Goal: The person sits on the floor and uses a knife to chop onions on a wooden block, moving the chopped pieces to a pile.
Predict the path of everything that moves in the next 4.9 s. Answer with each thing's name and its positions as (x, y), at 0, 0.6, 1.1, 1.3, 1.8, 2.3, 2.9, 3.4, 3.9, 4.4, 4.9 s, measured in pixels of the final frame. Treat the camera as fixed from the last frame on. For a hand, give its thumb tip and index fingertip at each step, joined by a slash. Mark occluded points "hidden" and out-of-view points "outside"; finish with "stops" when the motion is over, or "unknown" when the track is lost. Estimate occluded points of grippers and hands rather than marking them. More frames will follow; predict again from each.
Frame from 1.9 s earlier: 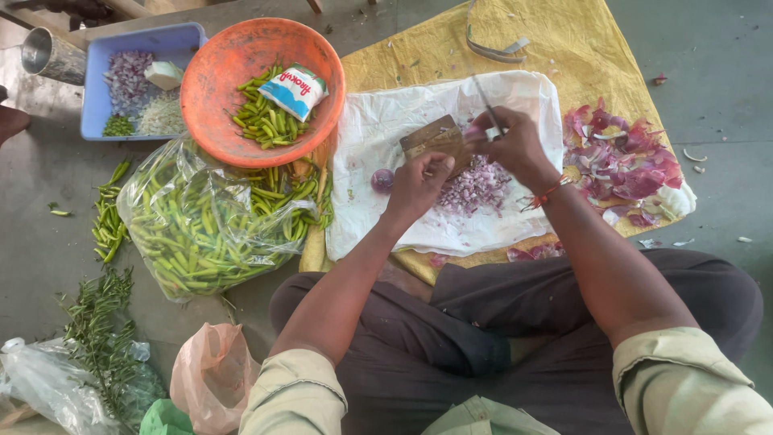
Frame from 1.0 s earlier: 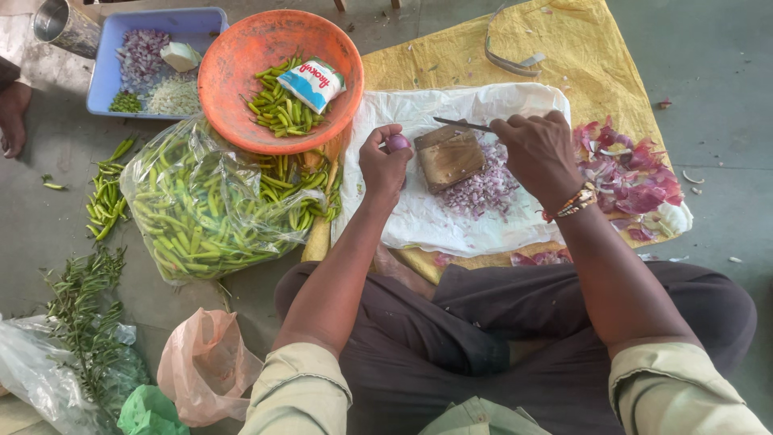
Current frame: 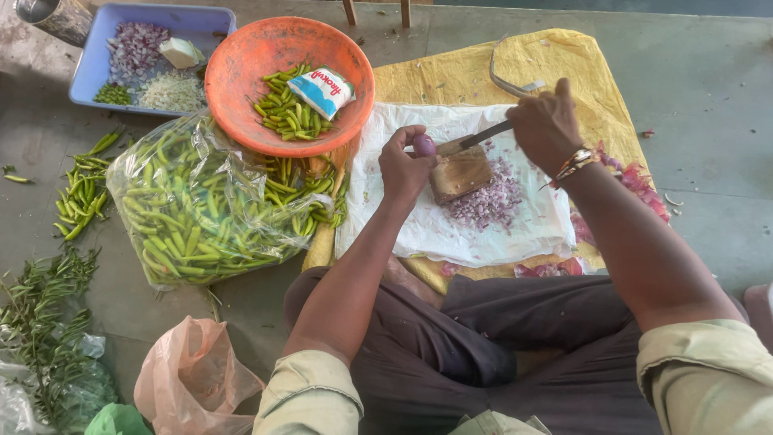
black-bladed knife: (481, 135) (478, 170) (473, 175) (479, 168) (494, 168) (483, 161) (480, 168) (473, 163) (476, 150) (470, 156) (470, 163)
peeled red onion: (424, 145) (426, 149) (428, 150) (431, 151) (466, 173) (461, 173) (468, 179) (470, 177) (475, 173) (477, 178) (471, 181)
left hand: (437, 159)/(424, 132) (441, 159)/(424, 137) (441, 159)/(425, 136) (438, 164)/(427, 139) (470, 189)/(468, 162) (467, 180)/(464, 159) (464, 190)/(468, 177) (467, 180)/(470, 176) (479, 178)/(477, 179) (469, 178)/(475, 168) (472, 182)/(471, 178)
right hand: (518, 115)/(521, 133) (491, 203)/(493, 198) (479, 215)/(484, 211) (488, 205)/(494, 204) (492, 201)/(500, 194) (481, 199)/(488, 181) (484, 194)/(490, 190) (478, 196)/(485, 191) (490, 193)/(491, 176) (485, 192)/(491, 188) (476, 202)/(487, 193)

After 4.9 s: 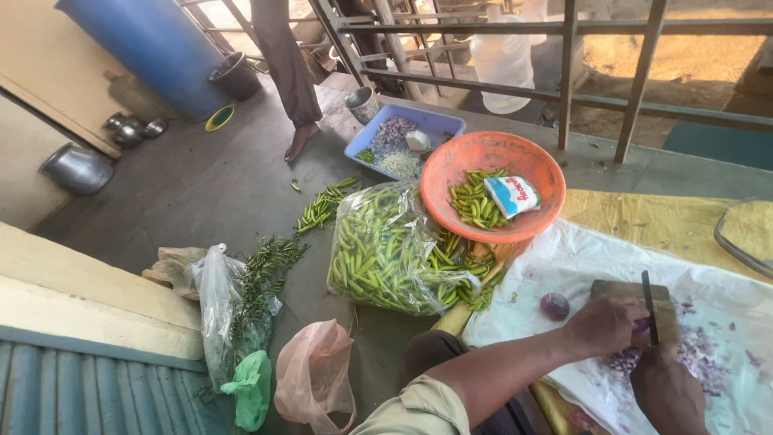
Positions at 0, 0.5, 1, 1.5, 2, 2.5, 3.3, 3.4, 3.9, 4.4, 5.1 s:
black-bladed knife: (650, 308) (651, 315) (650, 322) (646, 315) (644, 305) (672, 305) (643, 307) (643, 310) (641, 299) (665, 294) (640, 288)
left hand: (643, 327)/(643, 323) (644, 339)/(641, 333) (643, 336)/(643, 330) (643, 338)/(665, 324) (640, 331)/(664, 325) (638, 339)/(637, 305) (637, 308)/(640, 305) (637, 313)/(640, 311) (647, 319)/(649, 311) (655, 301)/(642, 271) (634, 286)/(640, 266)
right hand: (644, 355)/(664, 354) (648, 357)/(664, 363) (652, 369)/(664, 372) (641, 358)/(654, 363) (642, 354)/(658, 362) (660, 364)/(654, 356) (638, 351)/(654, 355) (635, 354)/(650, 354) (638, 344)/(651, 346) (649, 340)/(670, 306) (636, 327)/(631, 351)

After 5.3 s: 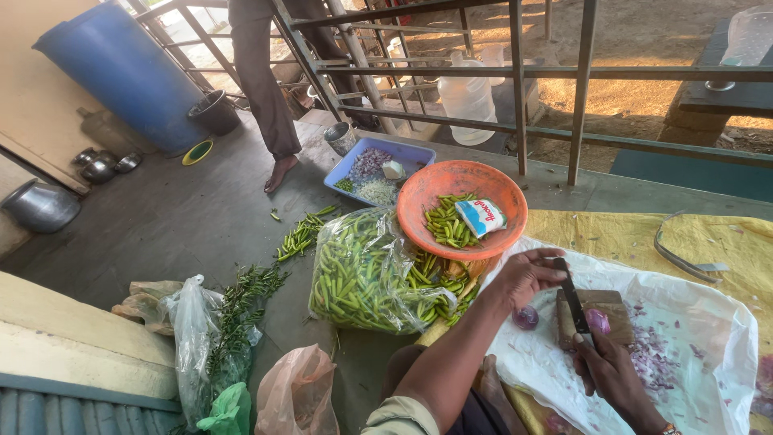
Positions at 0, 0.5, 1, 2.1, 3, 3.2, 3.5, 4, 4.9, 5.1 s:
black-bladed knife: (574, 302) (592, 303) (593, 299) (591, 300) (588, 301) (588, 302) (593, 303) (608, 305) (609, 310) (607, 312)
left hand: (559, 273)/(562, 255) (540, 277)/(534, 279) (537, 302)/(548, 267) (541, 289)/(558, 268) (568, 299)/(554, 297) (551, 313)/(556, 311) (562, 309)/(555, 305) (596, 328)/(602, 316) stops
right hand: (576, 336)/(579, 360) (591, 337)/(595, 354) (590, 329)/(588, 339) (592, 335)/(595, 354) (589, 336)/(596, 353) (589, 337)/(595, 347) (593, 339)/(595, 337) (602, 339)/(613, 340) (611, 346)/(620, 353) (609, 346)/(618, 355)

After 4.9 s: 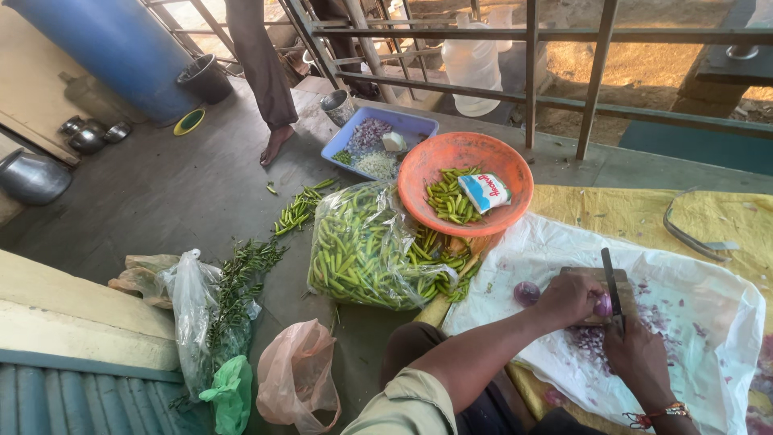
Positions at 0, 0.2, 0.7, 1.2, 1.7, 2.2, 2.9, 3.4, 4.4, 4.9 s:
black-bladed knife: (612, 288) (610, 289) (606, 290) (605, 293) (617, 280) (615, 285) (610, 281) (603, 281) (589, 286) (593, 282)
right hand: (613, 323)/(621, 330) (610, 323)/(618, 331) (606, 323)/(611, 338) (602, 328)/(608, 344) (616, 318)/(620, 323) (613, 319)/(620, 322) (605, 314)/(617, 328) (605, 318)/(613, 320) (586, 330)/(597, 333) (590, 327)/(603, 324)

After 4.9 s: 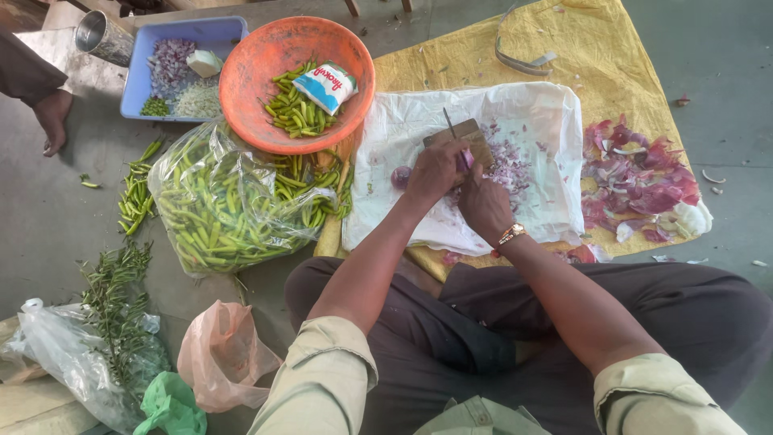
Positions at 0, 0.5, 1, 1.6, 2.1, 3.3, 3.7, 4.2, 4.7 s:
black-bladed knife: (457, 140) (455, 143) (466, 146) (468, 153) (466, 155) (510, 171) (523, 173) (490, 163) (484, 161)
left hand: (460, 159)/(465, 142) (460, 162)/(462, 158) (465, 162)/(464, 158) (465, 162)/(464, 158) (466, 160)/(463, 158) (463, 152)/(463, 147) (476, 183)/(480, 155) (472, 173)/(465, 149) (471, 166)/(469, 148)
right hand: (465, 184)/(475, 176) (463, 193)/(472, 164) (472, 192)/(483, 189) (472, 198)/(484, 193) (474, 200)/(483, 196) (526, 224)/(531, 212) (534, 211)/(552, 213) (499, 201)/(511, 203) (491, 198)/(503, 201)

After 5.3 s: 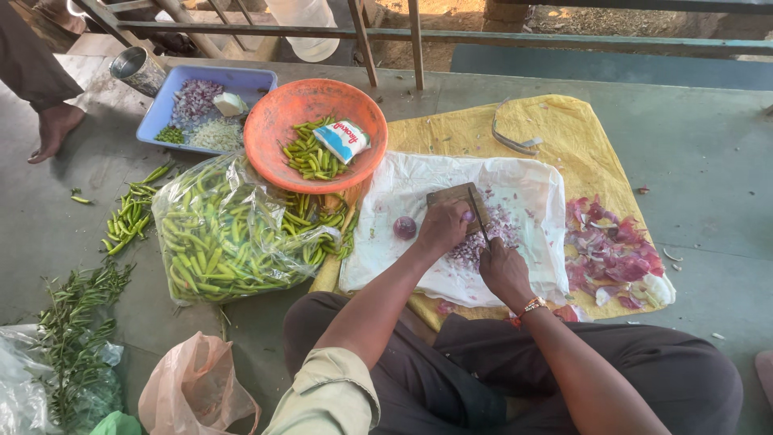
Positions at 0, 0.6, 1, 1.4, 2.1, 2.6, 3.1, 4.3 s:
right hand: (483, 249)/(493, 253) (480, 250)/(491, 249) (484, 258)/(492, 260) (477, 252)/(483, 242) (473, 251)/(480, 240) (474, 261)/(483, 247) (475, 253)/(485, 253) (469, 249)/(475, 241)

